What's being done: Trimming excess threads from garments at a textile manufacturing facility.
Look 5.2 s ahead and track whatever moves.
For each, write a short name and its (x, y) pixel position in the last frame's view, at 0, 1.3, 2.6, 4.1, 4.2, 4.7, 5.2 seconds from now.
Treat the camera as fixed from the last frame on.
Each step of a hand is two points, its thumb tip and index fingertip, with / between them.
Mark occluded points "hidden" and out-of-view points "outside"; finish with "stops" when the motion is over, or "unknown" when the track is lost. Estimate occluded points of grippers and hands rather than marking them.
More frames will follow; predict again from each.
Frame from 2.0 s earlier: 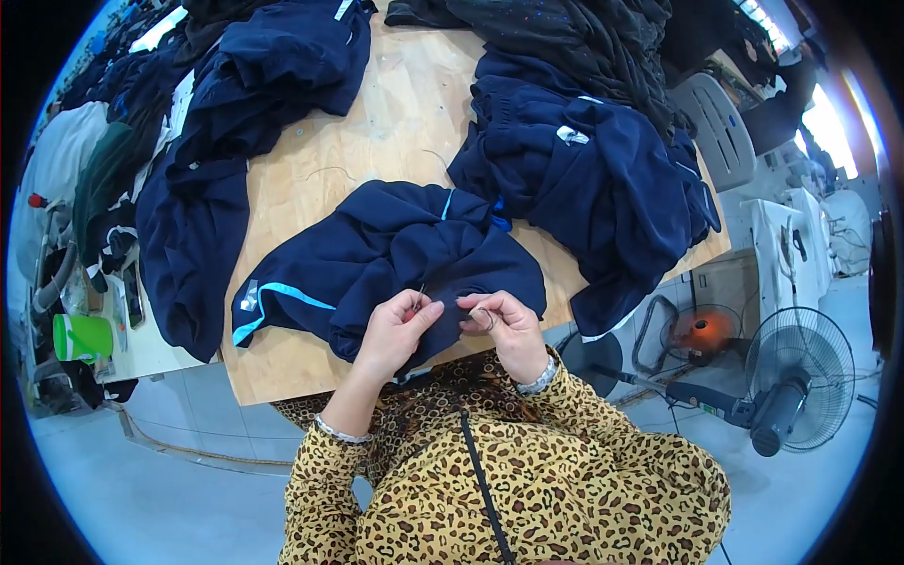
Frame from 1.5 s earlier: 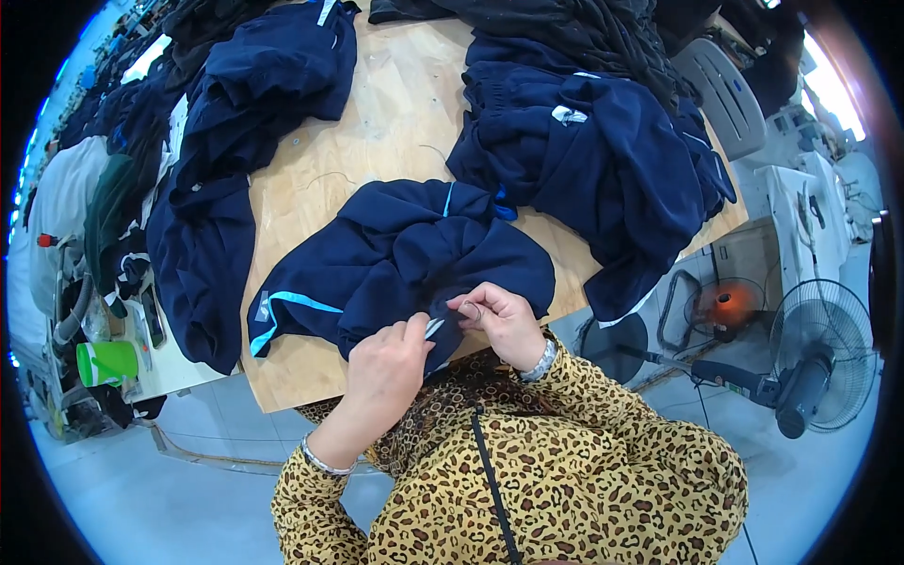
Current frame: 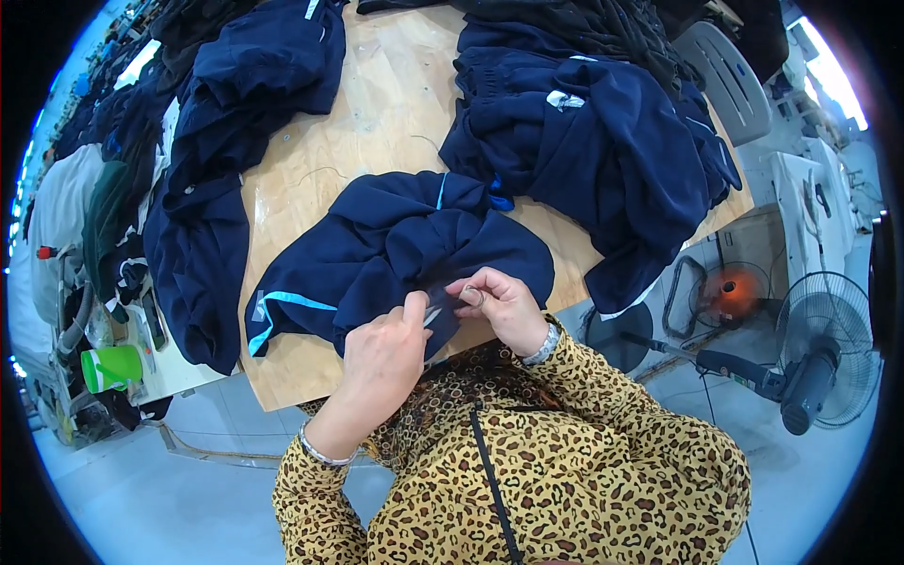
navy garment with light blue stripe: (401, 260) (385, 268) (404, 252) stops
red-handled thread snips: (427, 319) hidden (426, 297) (465, 313) (462, 309) (453, 297) (430, 298)
right hand: (464, 288)/(458, 294) (581, 367)/(580, 358) (477, 291)/(476, 258) (490, 289)/(485, 254) (488, 292)/(483, 257) (471, 313)/(469, 272) (472, 304)/(463, 285)

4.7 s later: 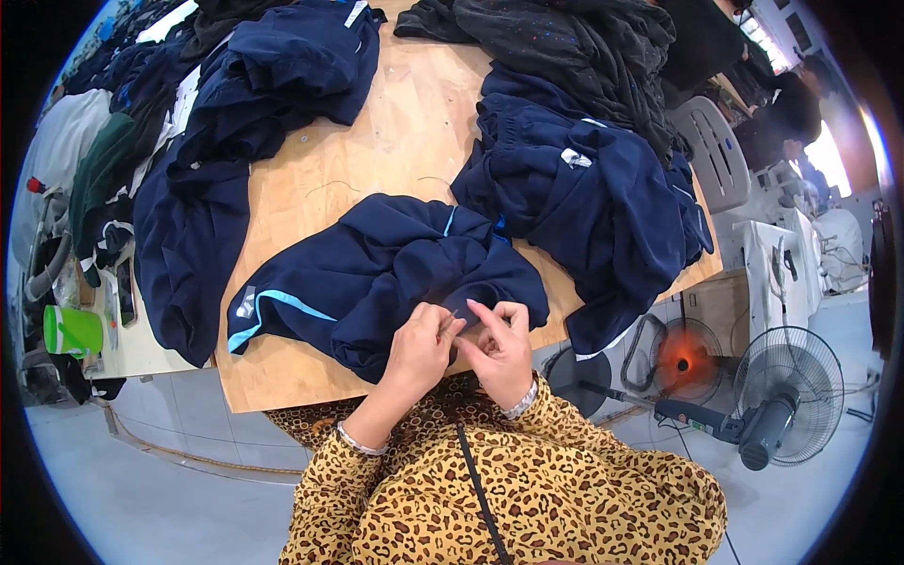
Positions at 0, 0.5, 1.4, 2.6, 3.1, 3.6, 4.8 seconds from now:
red-handled thread snips: (446, 323) (424, 322) (441, 365) (430, 349) (438, 351) (419, 332) (432, 346)
left hand: (459, 321)/(445, 322) (451, 324)/(451, 332) (454, 368)/(446, 372) (440, 365)/(422, 340) (447, 364)/(428, 344) (446, 338)/(423, 307) (443, 353)/(431, 326)
right hand: (462, 340)/(466, 301) (463, 332)/(458, 313) (455, 342)/(455, 327) (465, 314)/(466, 320) (465, 314)/(467, 320) (484, 326)/(477, 330) (477, 354)/(471, 352)

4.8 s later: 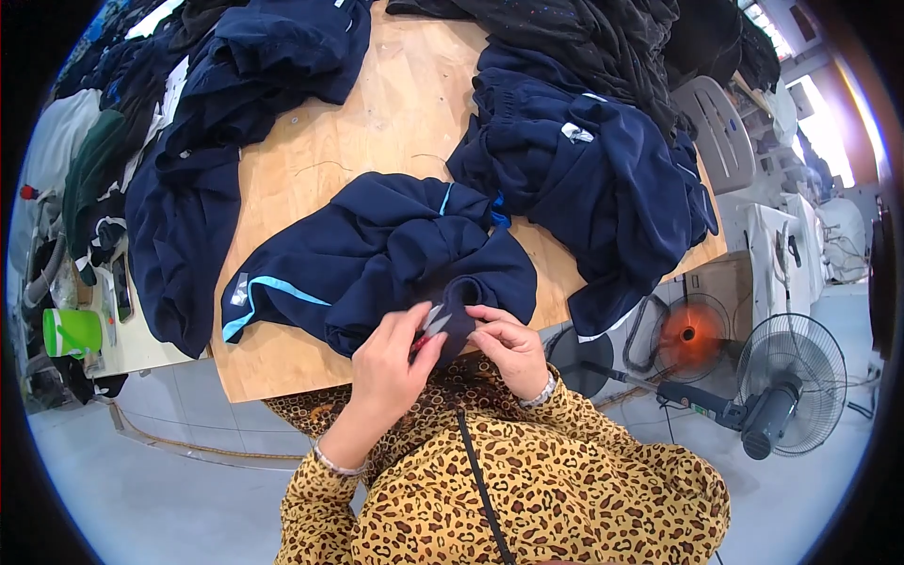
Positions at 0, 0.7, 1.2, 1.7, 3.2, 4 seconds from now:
red-handled thread snips: (428, 329) (447, 349) (446, 345) (442, 352) (408, 321) (444, 332)
left hand: (440, 337)/(426, 308) (451, 360)/(438, 343) (449, 355)/(436, 342) (449, 362)/(431, 345) (433, 330)/(420, 303) (432, 338)/(442, 315)
right hand: (476, 337)/(469, 335) (469, 352)/(466, 342) (467, 353)/(463, 345) (481, 331)/(471, 335) (522, 387)/(518, 380) (464, 302)/(462, 310)

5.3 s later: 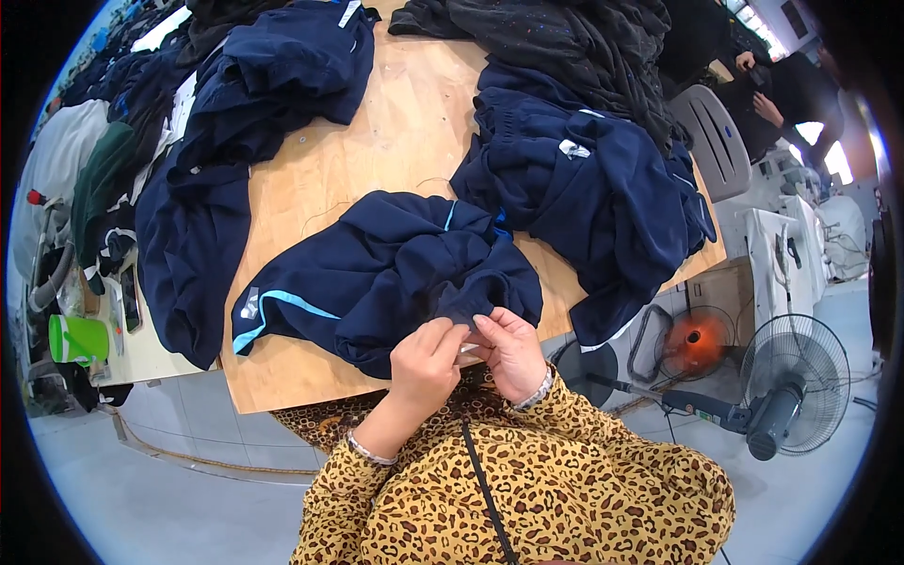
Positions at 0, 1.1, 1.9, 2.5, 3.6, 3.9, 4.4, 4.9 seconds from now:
red-handled thread snips: (463, 349) (431, 331) (434, 333) (446, 335) (424, 327) (421, 324) (414, 335) (416, 331)
left hand: (455, 341)/(462, 325) (447, 334)/(441, 315) (454, 321)/(451, 322) (458, 350)/(441, 320) (457, 332)/(443, 297) (456, 337)/(444, 303) (454, 346)/(448, 317) (448, 333)/(441, 320)
right hand: (483, 316)/(477, 315) (494, 313)/(485, 305) (486, 317)/(485, 310) (489, 315)/(487, 308) (492, 317)/(488, 310) (485, 342)/(488, 313) (463, 347)/(454, 298) (460, 331)/(455, 311)

